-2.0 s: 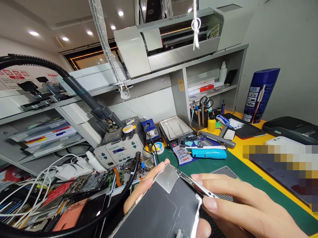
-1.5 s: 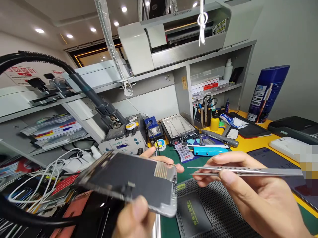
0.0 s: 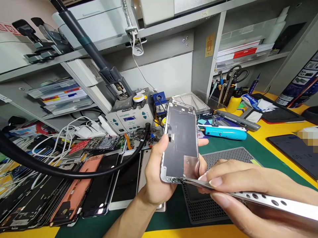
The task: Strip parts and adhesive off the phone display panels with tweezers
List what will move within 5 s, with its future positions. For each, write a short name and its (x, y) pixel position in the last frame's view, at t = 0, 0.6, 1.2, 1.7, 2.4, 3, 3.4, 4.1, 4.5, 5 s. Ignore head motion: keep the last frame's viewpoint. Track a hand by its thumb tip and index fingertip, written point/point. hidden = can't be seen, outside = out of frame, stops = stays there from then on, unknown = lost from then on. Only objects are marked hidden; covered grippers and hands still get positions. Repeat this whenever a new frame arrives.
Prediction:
phone display panel: (181, 143) (182, 140) (179, 139) (177, 140) (174, 141) stops
metal tweezers: (248, 196) (248, 201) (248, 198) (247, 202) (222, 190) stops
left hand: (163, 132)/(210, 142) (167, 133)/(205, 144) (163, 132)/(203, 140) (161, 133)/(200, 135) (157, 135)/(190, 135) stops
right hand: (214, 188)/(211, 190) (213, 191)/(208, 192) (210, 189)/(202, 190) (215, 190)/(201, 197) (229, 201)/(215, 197) (214, 199)/(210, 195) (213, 196)/(212, 195) unknown

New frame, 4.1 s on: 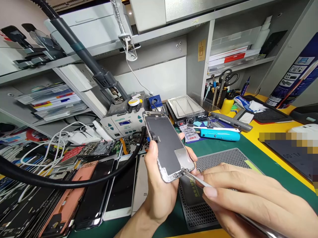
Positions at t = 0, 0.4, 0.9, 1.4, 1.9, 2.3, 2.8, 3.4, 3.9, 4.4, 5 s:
phone display panel: (167, 145) (167, 146) (168, 146) (171, 146) (176, 147) (179, 148) (179, 148) (177, 146) (175, 144) (163, 137) (219, 182)
metal tweezers: (215, 195) (215, 195) (215, 195) (216, 194) (214, 195) (213, 195) (211, 195) (216, 190) (217, 199) (307, 172) (312, 105)
left hand: (151, 140)/(182, 138) (151, 140)/(182, 137) (152, 140)/(183, 137) (154, 140)/(188, 139) (155, 138)/(198, 139) (157, 138)/(202, 143) (158, 137)/(202, 143) (156, 137)/(201, 140) (150, 137)/(198, 137) (146, 131)/(182, 131) (152, 167)/(183, 200)

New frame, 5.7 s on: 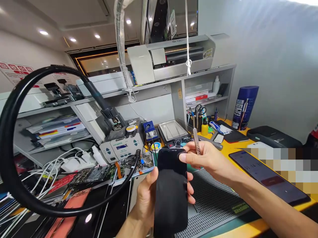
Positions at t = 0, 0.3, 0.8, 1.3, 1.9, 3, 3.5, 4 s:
phone display panel: (171, 190) (169, 171) (168, 182) (169, 192) (167, 193) (164, 189) (162, 188) (159, 189)
metal tweezers: (196, 142) (200, 138) (195, 145) (204, 131) (196, 143) (197, 145) (198, 146) (203, 154)
left hand: (157, 166)/(190, 179) (179, 175)/(166, 156) (158, 159)/(164, 155) (156, 160)/(192, 188) (155, 159)/(189, 187) (152, 158)/(186, 182) (151, 159)/(183, 181) (155, 158)/(181, 183)
right hand: (179, 157)/(190, 161) (187, 147)/(188, 158) (181, 154)/(196, 164) (196, 132)/(193, 150) (190, 147)/(189, 142) (189, 146)/(188, 145) (188, 149)/(187, 146) (193, 157)/(189, 153)

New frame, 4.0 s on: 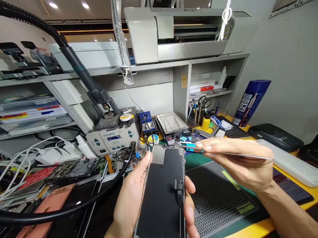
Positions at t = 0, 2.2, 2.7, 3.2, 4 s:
phone display panel: (163, 194) (178, 197) (178, 198) (177, 199) (168, 190)
metal tweezers: (224, 153) hidden (199, 161) (204, 162) (213, 154)
left hand: (156, 153)/(195, 189) (157, 159)/(208, 198) unknown

